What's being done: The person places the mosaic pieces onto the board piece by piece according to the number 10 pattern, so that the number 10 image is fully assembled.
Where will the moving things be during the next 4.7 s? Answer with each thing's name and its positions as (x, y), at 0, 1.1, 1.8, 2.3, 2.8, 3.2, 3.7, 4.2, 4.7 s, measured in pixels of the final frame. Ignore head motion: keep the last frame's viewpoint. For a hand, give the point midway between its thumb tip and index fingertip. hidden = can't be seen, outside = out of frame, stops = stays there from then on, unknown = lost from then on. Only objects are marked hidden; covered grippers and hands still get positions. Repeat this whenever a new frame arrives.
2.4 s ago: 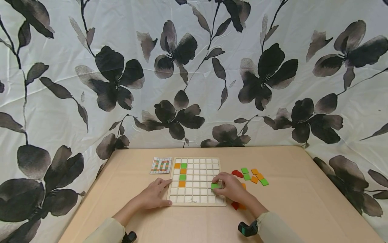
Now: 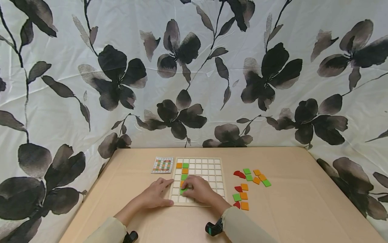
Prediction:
right hand: (180, 193) (181, 194) (193, 190) (204, 189) (218, 190) (229, 193) (241, 197) (241, 198) (235, 195)

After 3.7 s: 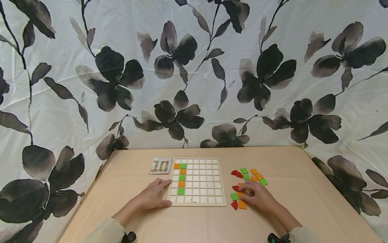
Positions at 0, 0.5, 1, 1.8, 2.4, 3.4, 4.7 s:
orange square mosaic tile: (241, 195) (240, 195) (235, 192) (218, 189) (206, 188) (187, 190) (172, 192)
right hand: (238, 196) (239, 197) (233, 194) (216, 192) (203, 191) (183, 193) (170, 194)

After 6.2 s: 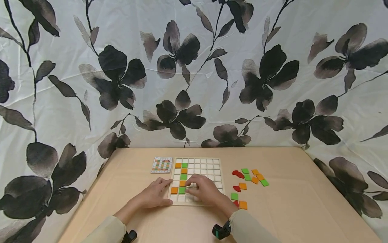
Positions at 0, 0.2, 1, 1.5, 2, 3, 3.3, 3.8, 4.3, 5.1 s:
orange square mosaic tile: (243, 205) (243, 205) (243, 205) (243, 205) (243, 205) (243, 205) (243, 204) (240, 200) (229, 195) (213, 190)
right hand: (183, 190) (186, 190) (199, 189) (210, 190) (222, 194) (241, 207) (241, 208) (237, 203) (227, 198) (211, 193)

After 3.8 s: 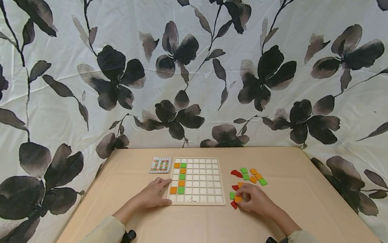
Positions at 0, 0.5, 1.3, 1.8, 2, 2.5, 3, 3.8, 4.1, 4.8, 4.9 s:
orange square mosaic tile: (238, 199) (228, 195) (212, 190) (203, 190) (200, 190) (192, 190) (188, 191) stops
right hand: (236, 202) (225, 198) (210, 193) (200, 192) (197, 193) (189, 193) (185, 193) (188, 190) (189, 188) (202, 187) (204, 187)

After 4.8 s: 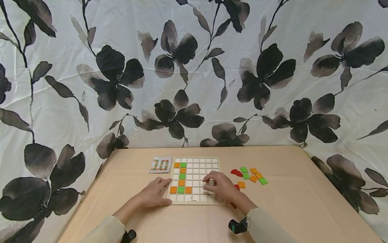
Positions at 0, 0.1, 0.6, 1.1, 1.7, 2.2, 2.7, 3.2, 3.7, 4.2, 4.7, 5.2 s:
red quarter-circle mosaic piece: (234, 171) (234, 171) (234, 171) (234, 171) (234, 171) (233, 171) (229, 172) (220, 170) (210, 167) (201, 167) (197, 166) (196, 165)
right hand: (201, 186) (203, 186) (218, 181) (227, 176) (233, 174) (233, 174) (229, 174) (220, 173) (210, 169) (201, 169) (197, 168) (197, 167)

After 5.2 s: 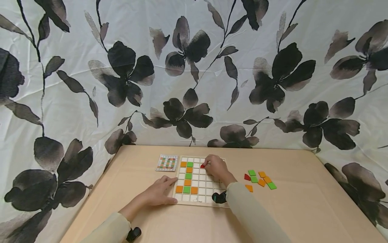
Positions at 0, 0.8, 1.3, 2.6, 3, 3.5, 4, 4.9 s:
right hand: (204, 168) (204, 167) (206, 168) (228, 175) (235, 180) (244, 184) (247, 188) (248, 190)

